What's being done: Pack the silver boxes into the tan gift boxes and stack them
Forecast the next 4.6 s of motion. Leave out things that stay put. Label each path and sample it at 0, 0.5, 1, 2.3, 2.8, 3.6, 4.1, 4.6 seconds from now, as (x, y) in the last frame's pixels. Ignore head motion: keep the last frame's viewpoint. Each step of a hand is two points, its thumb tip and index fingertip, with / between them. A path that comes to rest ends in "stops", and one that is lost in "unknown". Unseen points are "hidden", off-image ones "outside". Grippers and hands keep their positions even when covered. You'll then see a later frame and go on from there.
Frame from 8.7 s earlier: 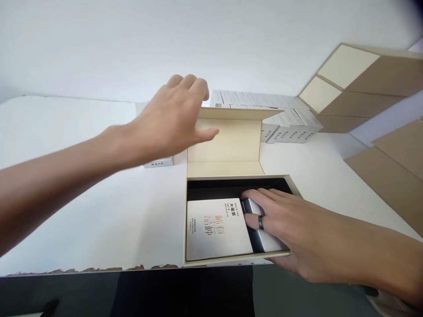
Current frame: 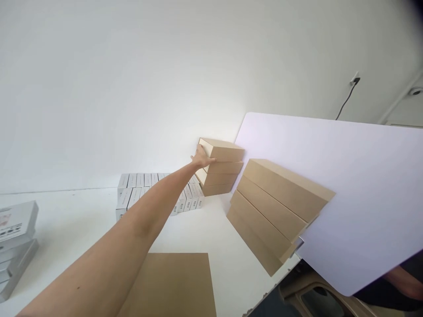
tan gift box: (173, 285) (173, 285) (172, 293) outside (168, 316) (159, 298) outside outside
left hand: (213, 153)/(207, 149) (211, 159)/(207, 156) outside/(84, 316) unknown

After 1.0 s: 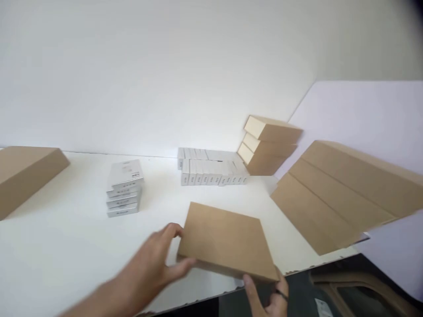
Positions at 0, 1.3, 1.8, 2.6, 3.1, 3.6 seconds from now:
tan gift box: (226, 240) (226, 258) (221, 254) (212, 241) (215, 255) (201, 262)

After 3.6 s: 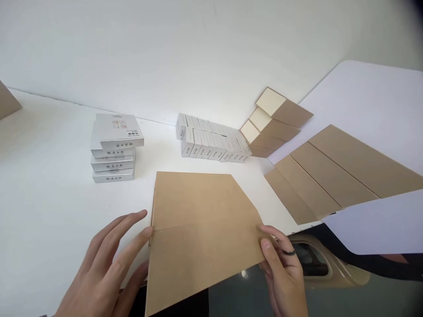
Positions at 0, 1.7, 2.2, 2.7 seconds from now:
tan gift box: (202, 231) (194, 182) stops
small silver box: (120, 129) (100, 131) (239, 224) (229, 243)
small silver box: (113, 151) (106, 168) hidden hidden
left hand: (137, 258)/(149, 234) (106, 145)/(92, 108) (259, 288)/(225, 216) (208, 270)/(231, 211)
right hand: (263, 239)/(261, 226) (264, 234)/(274, 225) unknown

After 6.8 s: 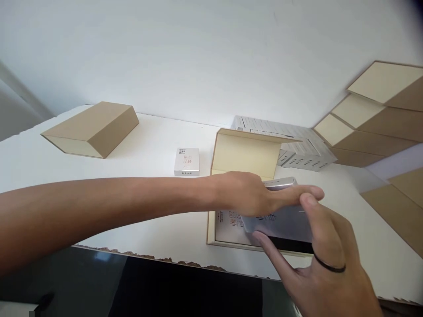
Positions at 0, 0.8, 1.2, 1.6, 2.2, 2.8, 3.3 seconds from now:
tan gift box: (254, 195) (254, 195) (254, 195) (254, 195) (254, 195) (262, 208) (264, 209)
small silver box: (231, 226) (231, 226) (231, 226) (231, 226) (231, 226) (251, 230) (252, 233)
small silver box: (278, 214) (278, 225) (287, 233) (287, 233) hidden hidden hidden
small silver box: (187, 162) (188, 159) (197, 144) (312, 225) (303, 231) (287, 234) (289, 235)
left hand: (307, 201)/(266, 208) (202, 176)/(190, 155) (199, 165)/(192, 139) (265, 216)/(299, 219) (281, 226)/(281, 216) (245, 259)/(255, 221) (248, 265)/(259, 222)
right hand: (265, 228)/(302, 192) (296, 217)/(299, 223) (317, 234)/(319, 232) (344, 243)/(331, 225) (292, 256)/(285, 226) (278, 264)/(263, 226) (282, 264)/(275, 246)

